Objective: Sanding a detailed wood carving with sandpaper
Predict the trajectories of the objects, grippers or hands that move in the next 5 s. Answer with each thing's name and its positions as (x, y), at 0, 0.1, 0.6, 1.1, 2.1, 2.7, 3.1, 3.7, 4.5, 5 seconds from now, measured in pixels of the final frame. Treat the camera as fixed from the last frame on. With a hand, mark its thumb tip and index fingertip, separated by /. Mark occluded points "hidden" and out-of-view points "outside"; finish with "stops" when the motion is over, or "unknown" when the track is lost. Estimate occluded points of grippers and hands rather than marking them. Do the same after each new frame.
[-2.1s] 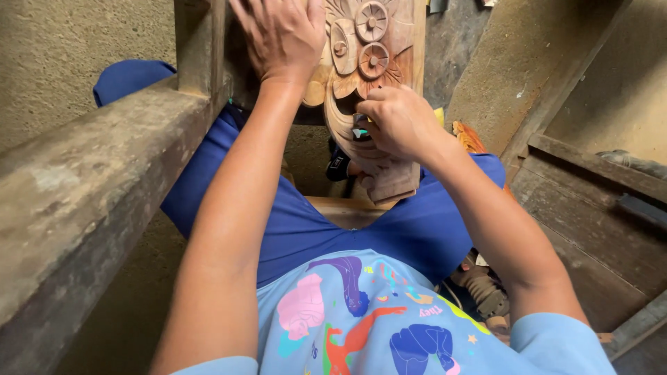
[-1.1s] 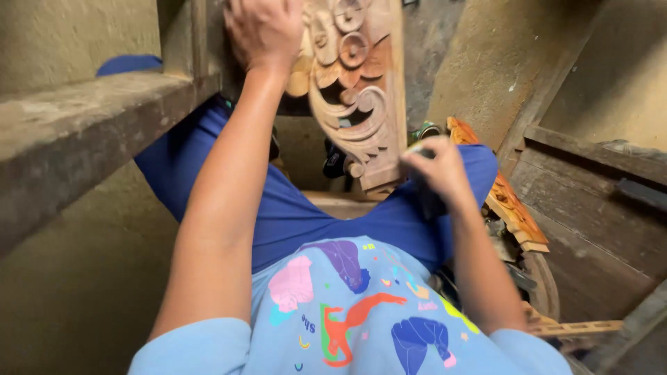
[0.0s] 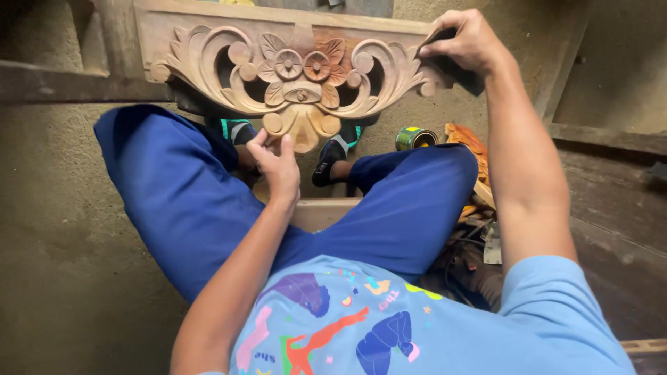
pale carved wooden floral panel: (302, 69) (306, 63) (313, 48) stops
folded dark sandpaper with yellow backing: (454, 65) (457, 55) (405, 118) (386, 115) (391, 114) (412, 77) (378, 135) (363, 134) (520, 141) (629, 288)
left hand: (286, 139)/(265, 131) (292, 139)/(270, 129) (300, 12)/outside outside outside unknown
right hand: (425, 54)/(426, 42) (426, 46)/(426, 34) (396, 82)/(400, 79) (382, 79)/(387, 80) (375, 81)/(380, 78) (414, 40)/(419, 33) (379, 116)/(383, 112) (369, 137)/(378, 119) (541, 131)/(540, 135) outside

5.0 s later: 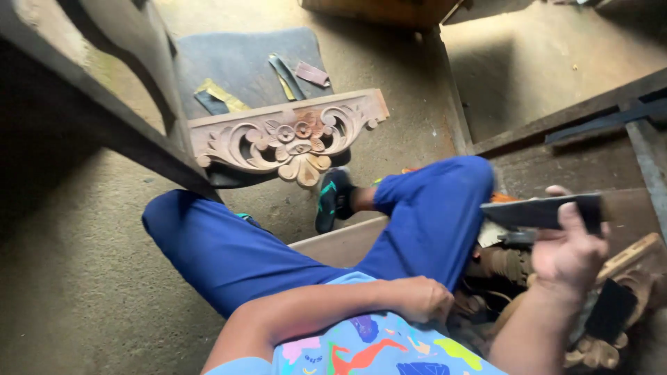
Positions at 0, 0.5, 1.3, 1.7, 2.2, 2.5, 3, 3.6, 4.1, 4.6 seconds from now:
folded dark sandpaper with yellow backing: (544, 214) (568, 144) (336, 137) (328, 137) (348, 162) (339, 166) (333, 169) (337, 161) (353, 150) (338, 132)
left hand: (434, 317)/(438, 318) (381, 264)/(381, 262) (271, 127)/(255, 123) stops
right hand: (570, 209)/(588, 196) (583, 140)/(588, 123) (330, 141)/(337, 140) (324, 141)/(331, 137) (329, 147)/(341, 147) (328, 146)/(339, 148) (330, 145)/(339, 147) (331, 144)/(337, 143) (343, 138)/(347, 139) (337, 127)/(335, 125)

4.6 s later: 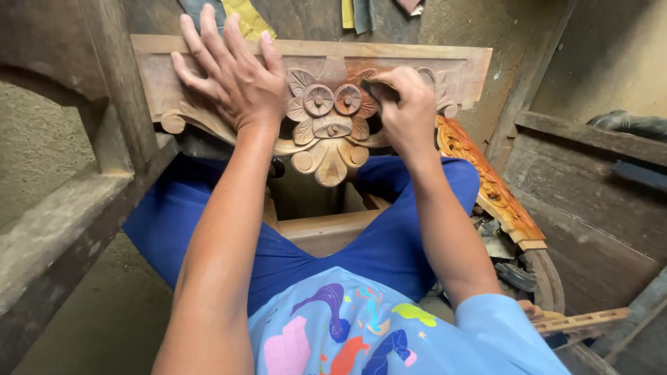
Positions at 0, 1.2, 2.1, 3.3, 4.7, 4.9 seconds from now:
folded dark sandpaper with yellow backing: (379, 92) (375, 109) (380, 100) (377, 81) (367, 70) (401, 111)
left hand: (262, 31)/(231, 13) (265, 26)/(236, 9) (266, 31)/(239, 14) (267, 29)/(240, 13) (270, 11)/outside (271, 7)/outside
right hand: (379, 81)/(378, 77) (373, 80)/(388, 88) (374, 81)/(392, 90) (366, 81)/(371, 77) (373, 76)/(370, 57) (400, 90)/(399, 75)

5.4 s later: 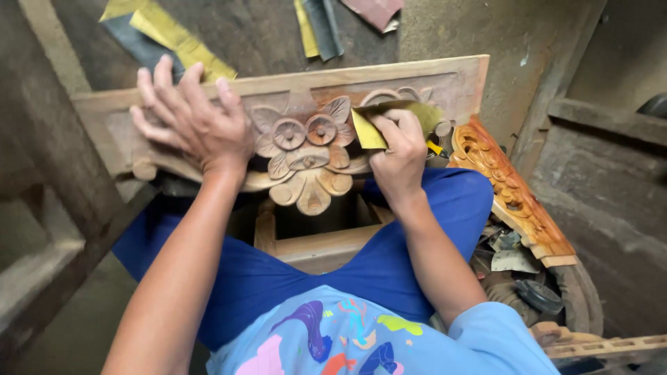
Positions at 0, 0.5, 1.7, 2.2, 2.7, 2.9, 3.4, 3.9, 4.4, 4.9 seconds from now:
pale carved wooden floral panel: (305, 132) (305, 132) (305, 132) (305, 132) (305, 132) (305, 132) (318, 129) (292, 108) (301, 111) (301, 111)
folded dark sandpaper with yellow backing: (390, 118) (376, 111) (389, 111) (406, 70) (498, 72) outside (562, 94) (444, 210) (455, 227) (361, 293)
left hand: (223, 80)/(201, 65) (230, 82)/(206, 69) (226, 81)/(203, 67) (229, 83)/(207, 74) (223, 108)/(205, 98) (250, 211)/(237, 204) (283, 196)/(266, 180) (219, 105)/(201, 91) (281, 208)/(262, 197) (363, 294)/(361, 272)
right hand: (376, 129)/(372, 112) (348, 126)/(342, 121) (365, 138)/(357, 121) (396, 93)/(382, 73) (483, 88)/(469, 72) (515, 29)/(510, 23) (572, 111)/(529, 117) (450, 214)/(428, 200) (459, 229)/(453, 225) (366, 282)/(373, 278)

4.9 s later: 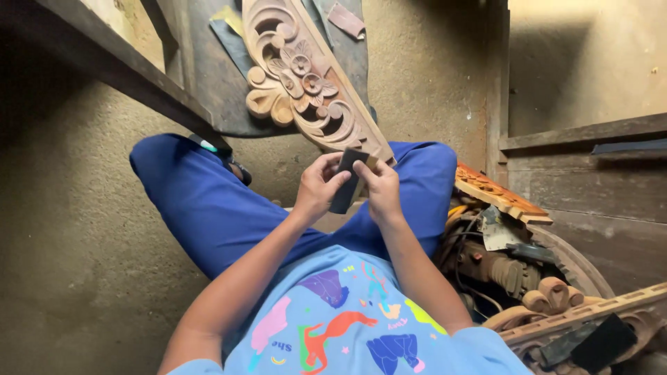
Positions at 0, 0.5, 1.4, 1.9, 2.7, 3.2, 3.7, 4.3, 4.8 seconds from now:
folded dark sandpaper with yellow backing: (349, 179) (332, 131) (327, 82) (332, 85) (340, 78) (337, 79) (359, 92) (328, 64) (327, 64)
left hand: (351, 174)/(348, 158) (310, 118)/(312, 118) (264, 22)/(251, 7) unknown
right hand: (352, 163)/(357, 164) (324, 116)/(327, 112) (330, 85)/(329, 75) (335, 83)/(331, 75) (335, 82)/(336, 80) (332, 81)/(333, 78) (347, 80)/(350, 79) (321, 67)/(320, 60) (322, 67)/(318, 59)

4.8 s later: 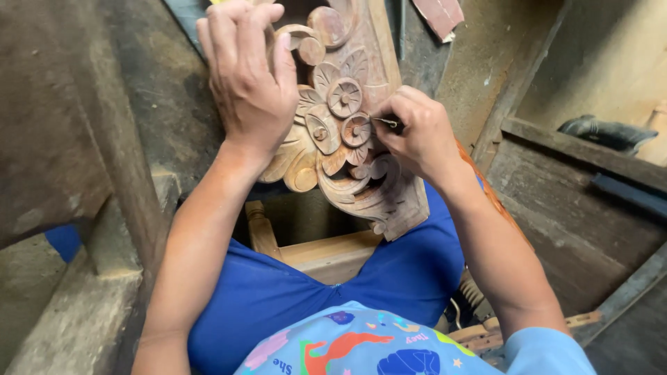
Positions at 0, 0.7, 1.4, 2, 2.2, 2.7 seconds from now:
folded dark sandpaper with yellow backing: (390, 123) (396, 125) (387, 121) (397, 202) (398, 146) (363, 115)
left hand: (282, 33)/(277, 10) (281, 37)/(274, 12) (279, 41)/(270, 23) (384, 168)/(383, 171) (367, 133)/(368, 138) (316, 64)/(319, 53)
right hand: (378, 122)/(376, 112) (376, 117)/(376, 111) (370, 107)/(374, 101) (382, 182)/(389, 163) (380, 147)/(383, 139) (365, 114)/(362, 101)

